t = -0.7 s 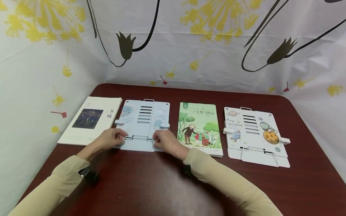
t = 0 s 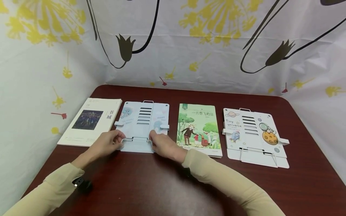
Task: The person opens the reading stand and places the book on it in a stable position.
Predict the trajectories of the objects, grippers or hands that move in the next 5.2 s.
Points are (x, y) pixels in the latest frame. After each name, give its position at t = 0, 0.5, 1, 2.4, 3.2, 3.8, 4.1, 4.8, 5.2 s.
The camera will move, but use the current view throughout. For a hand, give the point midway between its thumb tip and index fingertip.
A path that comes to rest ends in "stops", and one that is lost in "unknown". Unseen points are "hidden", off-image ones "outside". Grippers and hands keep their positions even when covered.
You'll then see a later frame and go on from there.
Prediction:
left hand: (126, 142) (124, 147) (124, 136) (124, 116) (122, 112) (119, 111) (117, 112) (108, 93) (149, 98)
right hand: (155, 143) (155, 146) (159, 136) (171, 120) (171, 119) (171, 120) (171, 121) (171, 125) (170, 126)

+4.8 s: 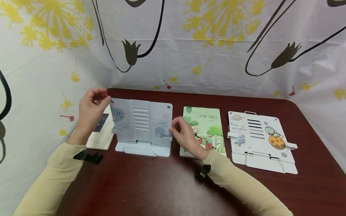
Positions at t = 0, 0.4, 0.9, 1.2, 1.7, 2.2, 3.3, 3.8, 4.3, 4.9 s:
light blue reading stand: (142, 127) (144, 129) (144, 130) (144, 132) (143, 137) (142, 141) (143, 134) (140, 134) (138, 133) (137, 133)
left hand: (113, 96) (153, 101) (157, 108) (155, 113) (147, 123) (144, 127) (130, 116) (127, 115) (131, 112) (136, 112)
right hand: (174, 127) (174, 128) (177, 123) (179, 115) (174, 112) (178, 117) (183, 120) (173, 133) (166, 137) (161, 139)

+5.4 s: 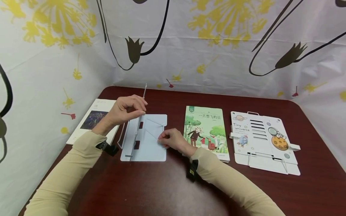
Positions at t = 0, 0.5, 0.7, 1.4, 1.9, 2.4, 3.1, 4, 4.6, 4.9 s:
light blue reading stand: (141, 134) (140, 133) (140, 133) (141, 133) (141, 133) (142, 130) (142, 129) (143, 129) (145, 126) (146, 121)
left hand: (146, 114) (150, 115) (153, 116) (155, 117) (156, 116) (151, 96) (151, 101) (151, 101) (148, 98) (143, 96)
right hand: (161, 142) (161, 142) (160, 142) (159, 142) (159, 142) (158, 146) (138, 153) (145, 149) (149, 145) (160, 136)

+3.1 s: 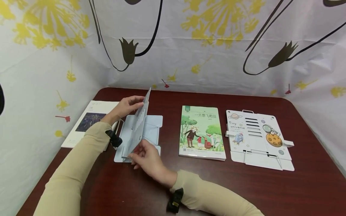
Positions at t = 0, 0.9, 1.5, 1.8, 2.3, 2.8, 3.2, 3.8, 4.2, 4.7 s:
light blue reading stand: (138, 130) (139, 130) (141, 127) (143, 121) (145, 116) stops
white book with dark cover picture: (93, 123) (93, 123) (93, 123) (93, 123) (93, 123) (93, 123) (93, 123) (93, 123) (93, 123) (85, 125)
left hand: (146, 101) (147, 101) (144, 99) (139, 97) (128, 100) (119, 109) (119, 109) (108, 109) (82, 117) (79, 122)
right hand: (134, 154) (142, 150) (146, 146) (156, 136) (172, 116) (173, 109) (172, 109) (165, 110) (115, 139) (106, 133)

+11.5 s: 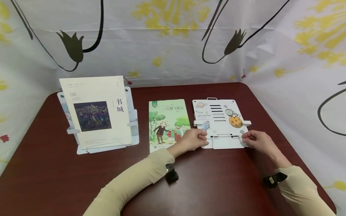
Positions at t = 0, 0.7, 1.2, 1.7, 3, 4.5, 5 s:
white reading stand with space cartoons: (220, 123) (219, 123) (218, 122) (218, 123) (218, 123) (223, 117) (224, 117)
left hand: (211, 139) (217, 141) (216, 140) (220, 142) (196, 112) (201, 105) (208, 90)
right hand: (246, 139) (244, 140) (246, 142) (248, 146) (243, 115) (255, 115) (259, 118)

